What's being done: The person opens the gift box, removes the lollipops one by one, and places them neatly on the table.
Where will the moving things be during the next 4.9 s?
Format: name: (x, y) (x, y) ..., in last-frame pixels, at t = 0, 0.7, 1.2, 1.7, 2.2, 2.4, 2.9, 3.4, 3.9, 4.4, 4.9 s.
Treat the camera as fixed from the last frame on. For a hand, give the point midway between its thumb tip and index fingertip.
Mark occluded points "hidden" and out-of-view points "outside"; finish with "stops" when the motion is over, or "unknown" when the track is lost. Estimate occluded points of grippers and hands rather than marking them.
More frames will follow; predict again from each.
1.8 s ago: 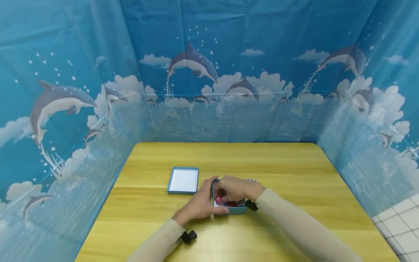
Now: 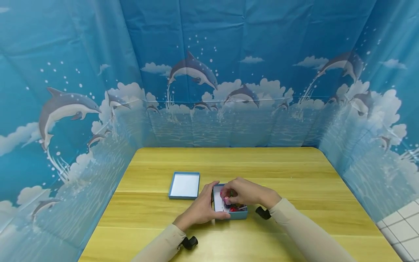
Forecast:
pink lollipop: (227, 201) (229, 199) (230, 194) (236, 191) (242, 191) (244, 191) (248, 192) (252, 193) (255, 196) stops
right hand: (230, 200) (232, 199) (235, 195) (241, 192) (247, 191) (248, 192) (253, 192) (258, 193) (261, 196) stops

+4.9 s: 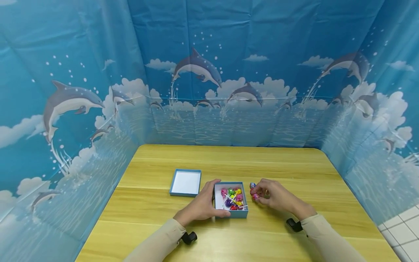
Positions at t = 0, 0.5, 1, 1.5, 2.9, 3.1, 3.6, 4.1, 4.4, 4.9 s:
right hand: (261, 197) (260, 197) (260, 198) (260, 197) (251, 190) (247, 189) (239, 192) (233, 196) (232, 199) (233, 205)

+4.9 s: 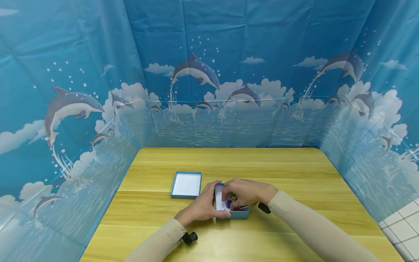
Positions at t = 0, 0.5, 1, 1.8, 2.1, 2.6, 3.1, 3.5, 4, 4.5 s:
purple lollipop: (229, 205) (228, 205) (228, 206) (227, 204) (226, 201) (226, 195) (234, 193) (241, 192) (248, 193) (254, 196)
right hand: (233, 205) (233, 206) (233, 208) (232, 206) (231, 203) (232, 196) (238, 194) (244, 193) (253, 193) (260, 196)

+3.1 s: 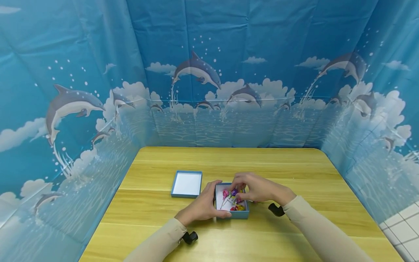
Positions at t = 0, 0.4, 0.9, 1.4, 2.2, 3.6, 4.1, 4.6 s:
purple lollipop: (234, 193) (242, 192) (249, 193) (255, 196) (257, 203) (257, 206) stops
right hand: (239, 194) (245, 193) (253, 194) (260, 196) (262, 203) (261, 207) (261, 206) (259, 204)

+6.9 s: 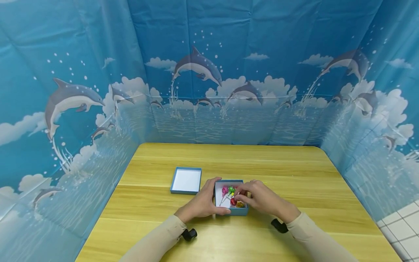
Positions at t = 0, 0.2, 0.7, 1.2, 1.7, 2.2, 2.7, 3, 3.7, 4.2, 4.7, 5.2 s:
red lollipop: (234, 202) (233, 199) (239, 196) (247, 198) (252, 202) (256, 207) (256, 211) stops
right hand: (241, 198) (244, 196) (252, 196) (261, 198) (268, 202) (273, 207) (272, 211) (272, 211) (273, 211) (273, 211) (274, 211) (276, 208)

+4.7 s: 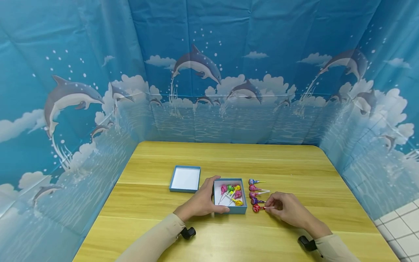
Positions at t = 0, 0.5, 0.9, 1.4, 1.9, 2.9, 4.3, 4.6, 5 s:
pink lollipop: (223, 188) (223, 188) (223, 188) (223, 188) (223, 188) (223, 188) (224, 192) (227, 186) (230, 180)
right hand: (272, 209) (274, 206) (271, 203) (265, 200) (249, 192) (230, 192) (230, 193) (231, 188) (233, 181)

